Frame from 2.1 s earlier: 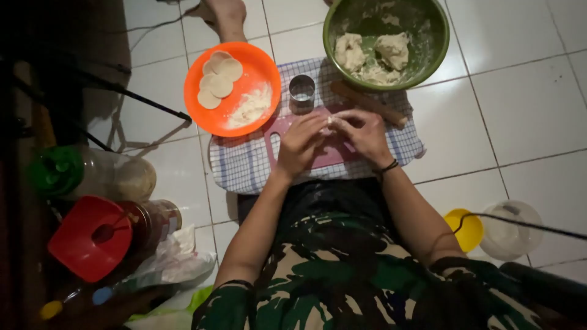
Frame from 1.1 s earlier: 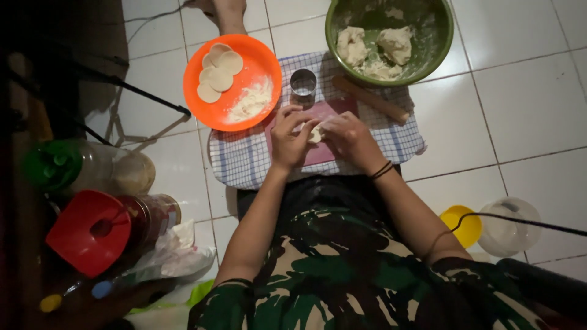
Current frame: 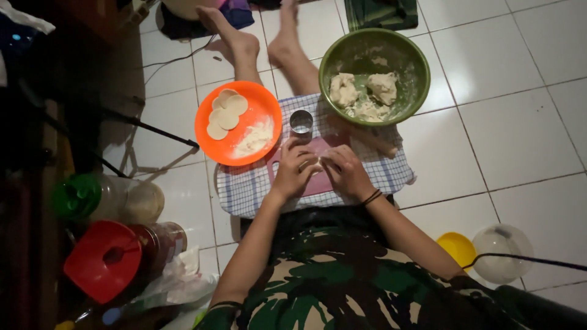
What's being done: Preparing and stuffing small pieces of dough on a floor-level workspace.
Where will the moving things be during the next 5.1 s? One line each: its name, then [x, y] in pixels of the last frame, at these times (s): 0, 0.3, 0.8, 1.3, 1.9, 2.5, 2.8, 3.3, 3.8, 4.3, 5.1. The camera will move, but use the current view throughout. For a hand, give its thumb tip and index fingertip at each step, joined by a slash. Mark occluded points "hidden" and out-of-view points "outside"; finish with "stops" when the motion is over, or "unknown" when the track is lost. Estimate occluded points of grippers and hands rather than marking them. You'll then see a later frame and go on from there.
left hand: [324, 167]/[319, 158] [321, 165]/[318, 158] [319, 163]/[318, 159] [320, 159]/[319, 157] [323, 159]/[323, 157] [321, 162]/[314, 154] [325, 167]/[311, 152] [318, 155]/[314, 148] [313, 153]/[311, 151] [312, 152]/[310, 150] [316, 157]/[315, 149]
right hand: [325, 162]/[321, 158] [325, 163]/[322, 158] [326, 167]/[322, 159] [330, 158]/[327, 151] [324, 156]/[319, 151] [326, 167]/[320, 158] [328, 173]/[321, 166] [330, 165]/[327, 161] [398, 125]/[379, 100] [384, 121]/[379, 114] [367, 138]/[369, 127]

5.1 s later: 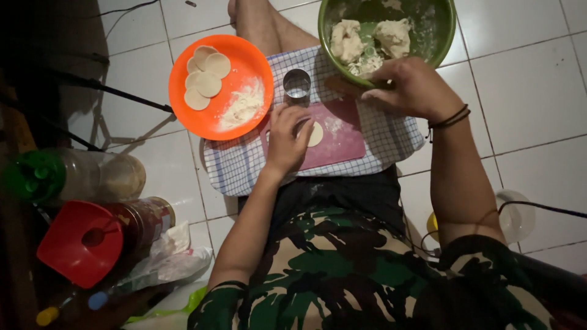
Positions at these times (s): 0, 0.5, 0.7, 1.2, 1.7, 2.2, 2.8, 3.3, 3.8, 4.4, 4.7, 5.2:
flat round dough wrapper: [313, 134] [313, 134] [313, 134] [313, 134] [304, 135] [288, 132] [212, 57] [217, 55] [217, 57] [225, 52] stops
left hand: [311, 125]/[310, 116] [315, 128]/[310, 121] [314, 129]/[310, 122] [298, 127]/[297, 122] [295, 131]/[291, 123] [287, 136]/[283, 122] [203, 55]/[202, 54] [210, 48]/[206, 50] [208, 44]/[208, 36] [330, 22]/[335, 12] [343, 18]/[355, 1] [352, 25]/[357, 15]
right hand: [370, 100]/[373, 87] [371, 103]/[375, 99] [371, 107]/[370, 100] [331, 145]/[327, 131] [306, 145]/[309, 121] [294, 132]/[294, 123] [220, 48]/[226, 47] [230, 41]/[230, 40] [227, 47]/[230, 43] [367, 1]/outside [367, 23]/[367, 18] [363, 27]/[362, 21]

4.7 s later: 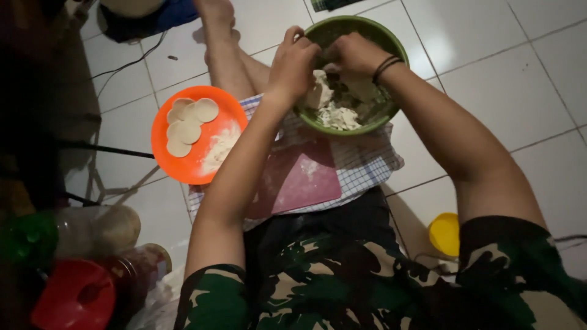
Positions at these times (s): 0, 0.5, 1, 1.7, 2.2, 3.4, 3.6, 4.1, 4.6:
left hand: [308, 69]/[317, 55] [317, 74]/[321, 65] [314, 65]/[319, 63] [318, 69]/[320, 60] [312, 63]/[318, 55] [311, 71]/[319, 39] [324, 69]/[318, 37] [316, 59]/[317, 40] [327, 62]/[324, 36]
right hand: [331, 70]/[331, 66] [328, 74]/[327, 69] [326, 79]/[321, 74] [329, 73]/[328, 72] [339, 63]/[319, 60] [329, 58]/[326, 47] [335, 53]/[326, 38] [326, 58]/[321, 50] [327, 52]/[324, 40]

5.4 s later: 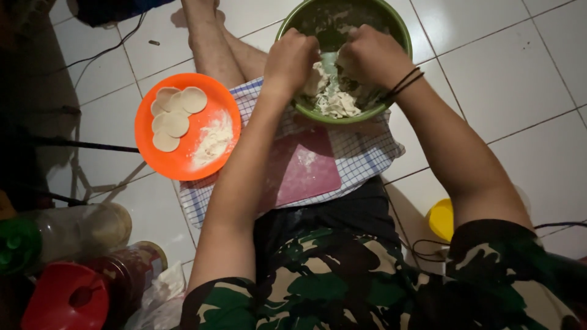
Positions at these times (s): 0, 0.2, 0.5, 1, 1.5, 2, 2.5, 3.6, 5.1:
small lump of dough: hidden hidden hidden hidden [324, 52] [325, 48] [320, 46] [286, 167] [281, 166]
left hand: [313, 59]/[311, 55] [313, 57]/[311, 54] [310, 59]/[311, 58] [315, 59]/[315, 56] [318, 57]/[323, 38] [329, 61]/[322, 46] [322, 57]/[322, 32] [277, 167]/[281, 162] [279, 168]/[276, 153]
right hand: [350, 66]/[352, 63] [349, 65]/[351, 59] [349, 61]/[351, 60] [352, 64]/[348, 62] [337, 42]/[336, 31] [330, 44]/[328, 30] [331, 45]/[321, 33] [288, 177]/[284, 159] [282, 178]/[275, 151]

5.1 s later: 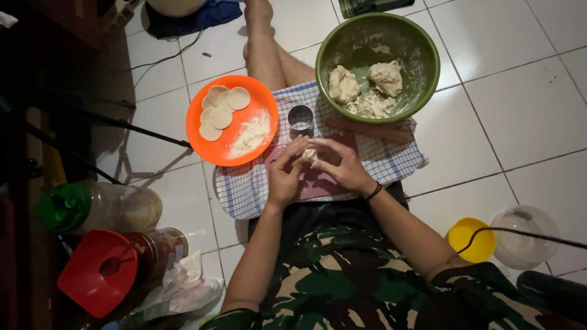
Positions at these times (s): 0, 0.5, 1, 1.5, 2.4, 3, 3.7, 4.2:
left hand: [308, 157]/[307, 142] [313, 165]/[308, 146] [312, 163]/[313, 153] [310, 161]/[307, 147] [311, 161]/[309, 147] [313, 160]/[310, 150] [314, 170]/[311, 152] [314, 164]/[313, 161]

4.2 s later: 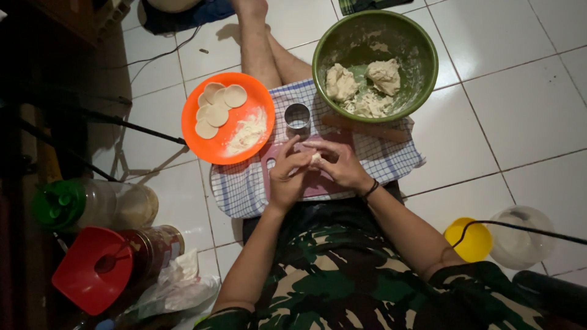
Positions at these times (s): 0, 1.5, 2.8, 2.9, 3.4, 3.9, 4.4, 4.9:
small lump of dough: [316, 159] [311, 159] [307, 157] [308, 156] [305, 154] [306, 156] [293, 149] [294, 151]
left hand: [314, 163]/[314, 160] [313, 166]/[310, 146] [311, 162]/[312, 146] [312, 161]/[313, 147] [308, 156]/[308, 145] [311, 159]/[311, 145] [293, 147]/[292, 139] [297, 150]/[294, 137]
right hand: [310, 160]/[305, 141] [317, 163]/[315, 130] [313, 156]/[311, 125] [313, 159]/[312, 129] [311, 160]/[308, 132] [313, 158]/[312, 131] [310, 163]/[309, 137] [309, 159]/[308, 151]

